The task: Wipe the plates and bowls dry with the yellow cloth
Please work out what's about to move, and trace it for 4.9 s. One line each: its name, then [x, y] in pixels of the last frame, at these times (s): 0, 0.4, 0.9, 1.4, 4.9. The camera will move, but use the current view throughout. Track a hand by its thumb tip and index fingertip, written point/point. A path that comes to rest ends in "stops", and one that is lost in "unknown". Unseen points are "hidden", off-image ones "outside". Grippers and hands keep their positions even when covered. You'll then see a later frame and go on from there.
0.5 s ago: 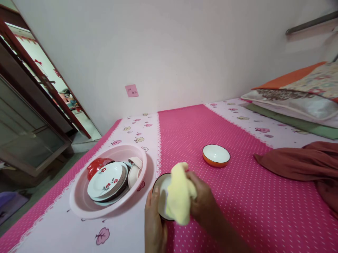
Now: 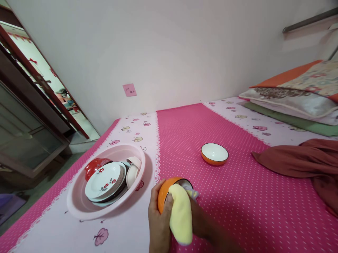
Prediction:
yellow cloth: [181, 213] [181, 202] [181, 190] hidden [165, 200]
orange bowl with white inside: [172, 196] [168, 202] [164, 202] [158, 191] [215, 151]
left hand: [168, 191]/[164, 181] [162, 188]/[159, 180] [156, 191]/[153, 181] [147, 189]/[147, 183] [105, 151]/[98, 154]

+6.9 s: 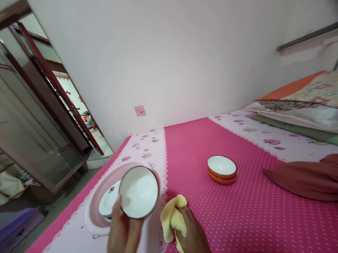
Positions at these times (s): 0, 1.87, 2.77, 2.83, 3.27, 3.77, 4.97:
yellow cloth: hidden hidden [189, 221] [190, 217] [192, 230] hidden [190, 238]
red patterned bowl with white inside: [138, 192] hidden [172, 210] [172, 210] [180, 215] hidden [176, 230]

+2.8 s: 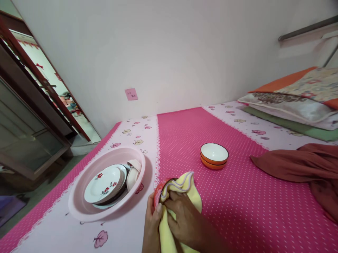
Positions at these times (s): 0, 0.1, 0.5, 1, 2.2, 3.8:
yellow cloth: [181, 204] [182, 201] [185, 213] hidden [182, 221] [178, 215]
red patterned bowl with white inside: [165, 195] [165, 195] [172, 199] hidden [168, 213] [164, 200]
left hand: [161, 200]/[160, 190] [161, 199]/[160, 188] [172, 207]/[161, 194] unknown
right hand: [167, 211]/[158, 208] [168, 211]/[157, 205] [171, 192]/[167, 186] unknown

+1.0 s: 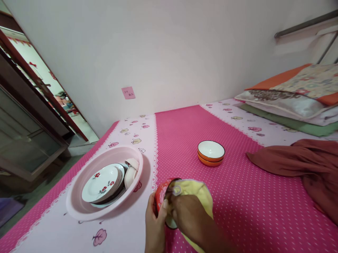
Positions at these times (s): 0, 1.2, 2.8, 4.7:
yellow cloth: hidden [179, 217] [175, 212] [163, 210]
red patterned bowl with white inside: hidden [166, 210] [162, 198] [151, 198]

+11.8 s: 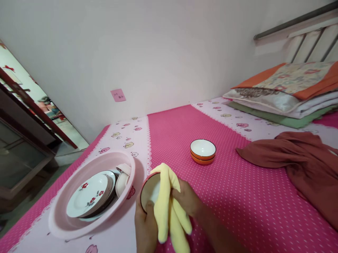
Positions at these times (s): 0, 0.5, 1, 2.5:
yellow cloth: [171, 208] [171, 206] hidden [169, 199]
red patterned bowl with white inside: [153, 193] [134, 190] [174, 155] [202, 143]
left hand: [149, 199]/[145, 188] [147, 195]/[142, 184] [170, 165]/[167, 162] [194, 139]/[191, 141]

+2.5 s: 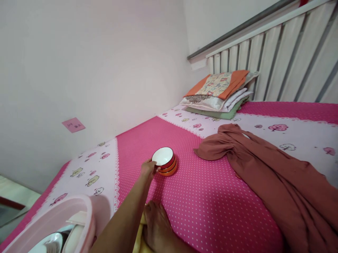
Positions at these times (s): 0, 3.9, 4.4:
yellow cloth: [141, 235] [174, 240] outside
right hand: [146, 226]/[142, 212] [173, 224]/[174, 220] outside/[128, 248]

